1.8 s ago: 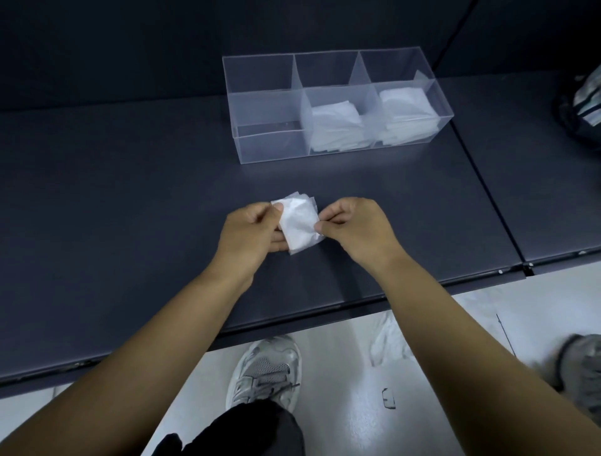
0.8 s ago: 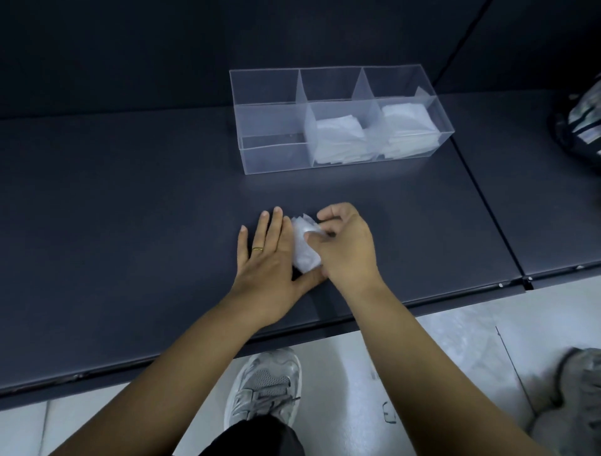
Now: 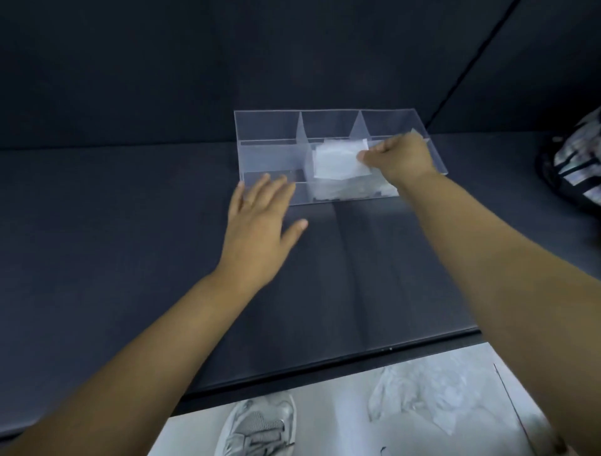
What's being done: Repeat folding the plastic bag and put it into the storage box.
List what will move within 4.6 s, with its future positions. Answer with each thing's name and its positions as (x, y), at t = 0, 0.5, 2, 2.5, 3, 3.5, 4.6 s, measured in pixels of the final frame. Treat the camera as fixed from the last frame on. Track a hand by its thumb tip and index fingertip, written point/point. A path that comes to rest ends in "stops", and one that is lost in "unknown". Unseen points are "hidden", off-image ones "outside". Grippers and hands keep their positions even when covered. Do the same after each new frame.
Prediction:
translucent plastic bag: (449, 387) (449, 387) (423, 313) (354, 309) (336, 321) (292, 290) (276, 286)
left hand: (300, 216)/(290, 180) (327, 255)/(312, 207) (378, 273)/(376, 248) (310, 242)/(315, 242) (323, 233)/(300, 190) (237, 227)/(239, 238) (218, 320)/(221, 309)
right hand: (359, 153)/(367, 163) (346, 165)/(359, 162) (428, 246)/(421, 291) (412, 267)/(405, 266) (348, 218)/(338, 222) (415, 241)/(395, 258) (340, 379)/(340, 362)

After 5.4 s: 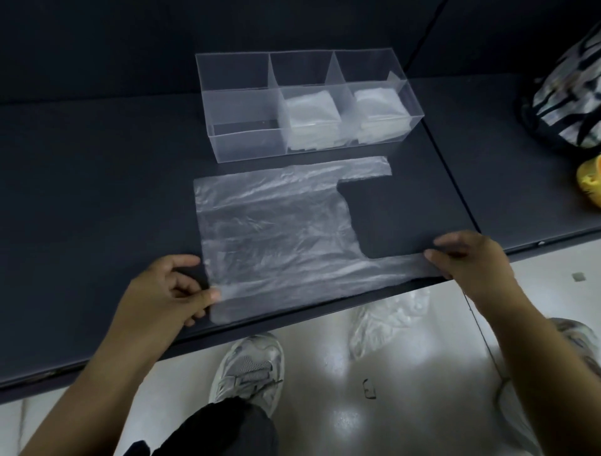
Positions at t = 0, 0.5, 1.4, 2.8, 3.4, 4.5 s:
translucent plastic bag: (280, 240) (278, 232) (262, 240) (281, 206) (263, 213) (279, 207)
left hand: (218, 289)/(201, 262) (254, 257)/(226, 213) (232, 312)/(236, 307) (228, 225)/(209, 179) (231, 234)/(198, 177) (206, 222)/(211, 223)
right hand: (425, 256)/(434, 247) (261, 251)/(270, 213) (317, 298)/(312, 289) (211, 213)/(212, 180) (324, 215)/(331, 186) (320, 207)/(326, 221)

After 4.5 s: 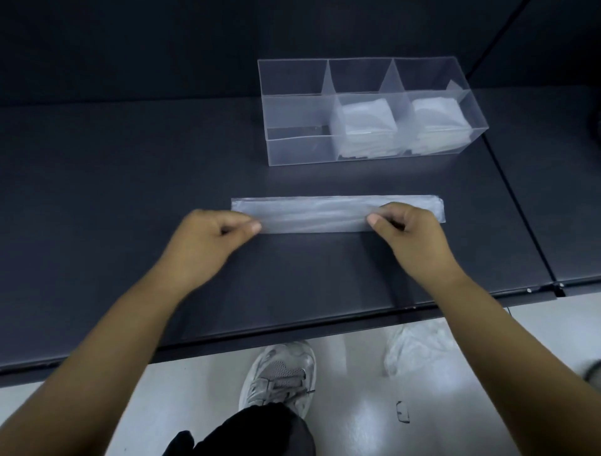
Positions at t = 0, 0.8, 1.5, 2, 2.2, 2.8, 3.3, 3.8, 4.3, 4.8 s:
translucent plastic bag: (329, 214) (335, 213) (360, 238) (349, 237) (342, 217) (333, 239) (330, 240) (326, 241) (325, 231) (323, 227)
left hand: (258, 223)/(261, 225) (333, 256)/(313, 208) (362, 286)/(351, 218) (405, 252)/(430, 240) (349, 209)/(370, 208) (297, 183)/(291, 175) (336, 284)/(346, 294) (356, 317)/(346, 261) (324, 236)/(336, 246) (319, 237)/(317, 211)
right hand: (370, 217)/(375, 231) (404, 201)/(407, 178) (436, 265)/(440, 256) (473, 189)/(404, 214) (380, 217)/(358, 248) (367, 266)/(370, 260) (364, 267)/(370, 261) (365, 269)/(368, 262) (341, 255)/(336, 242) (327, 225)/(329, 229)

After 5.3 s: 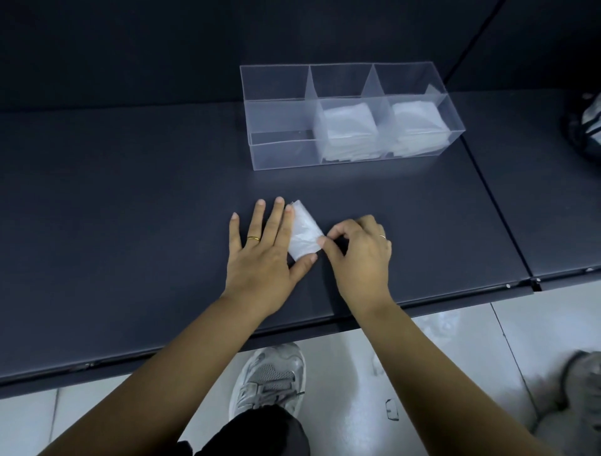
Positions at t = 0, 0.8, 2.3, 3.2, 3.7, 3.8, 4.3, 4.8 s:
translucent plastic bag: (303, 231) (332, 211) (424, 122) stops
translucent plastic bag: (415, 343) (415, 343) (428, 335) (526, 228) (422, 245) (421, 253) (466, 252) (494, 296)
left hand: (311, 249)/(284, 199) (348, 205)/(341, 174) (368, 272)/(351, 224) (413, 201)/(411, 210) (368, 240)/(369, 248) (381, 258)/(381, 263) (351, 244)/(339, 269) (400, 161)/(392, 155)
right hand: (322, 236)/(330, 236) (338, 207)/(337, 178) (380, 356)/(397, 339) (557, 213)/(555, 221) (392, 263)/(419, 221) (384, 261)/(404, 230) (490, 215)/(483, 229) (486, 220)/(481, 231)

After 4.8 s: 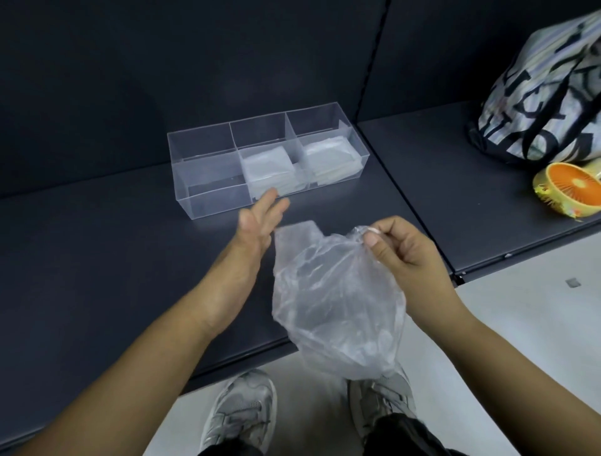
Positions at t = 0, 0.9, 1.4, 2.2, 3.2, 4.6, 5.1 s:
translucent plastic bag: (338, 301) (314, 302) (295, 285) (318, 270) (299, 268) (301, 261) (303, 272)
left hand: (258, 204)/(285, 192) (319, 243)/(310, 215) (256, 216)/(261, 218) (218, 213)/(228, 227) (265, 302)/(258, 310) (242, 305)/(241, 307) (253, 296)/(249, 310)
right hand: (363, 234)/(362, 244) (351, 219)/(352, 235) (391, 216)/(388, 209) (407, 198)/(415, 196) (356, 332)/(357, 329) (444, 300)/(435, 311) (440, 285)/(441, 304)

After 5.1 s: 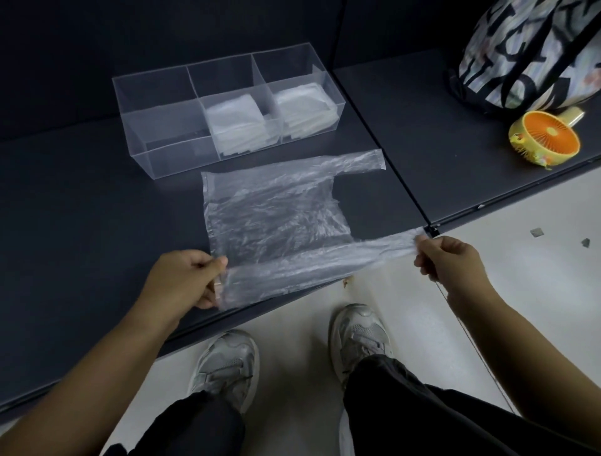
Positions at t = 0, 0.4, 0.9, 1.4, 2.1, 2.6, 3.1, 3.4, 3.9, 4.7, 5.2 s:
translucent plastic bag: (277, 228) (278, 225) (274, 234) (285, 228) (254, 234) (257, 218) (263, 214) (275, 204) (267, 216) (267, 209) (254, 211)
left hand: (226, 257)/(224, 271) (224, 211)/(217, 182) (237, 217)/(213, 176) (244, 224)/(225, 181) (213, 295)/(226, 291) (192, 198)/(189, 208) (230, 230)/(219, 194) (237, 245)/(219, 200) (252, 256)/(230, 201) (255, 239)/(262, 228) (184, 212)/(186, 217)
right hand: (416, 237)/(417, 255) (251, 236)/(245, 204) (299, 196)/(320, 163) (377, 164)/(399, 138) (363, 263)/(363, 272) (360, 175)/(367, 189) (337, 162)/(343, 151) (232, 230)/(230, 191) (322, 230)/(322, 210) (289, 251)/(279, 219) (313, 193)/(319, 207)

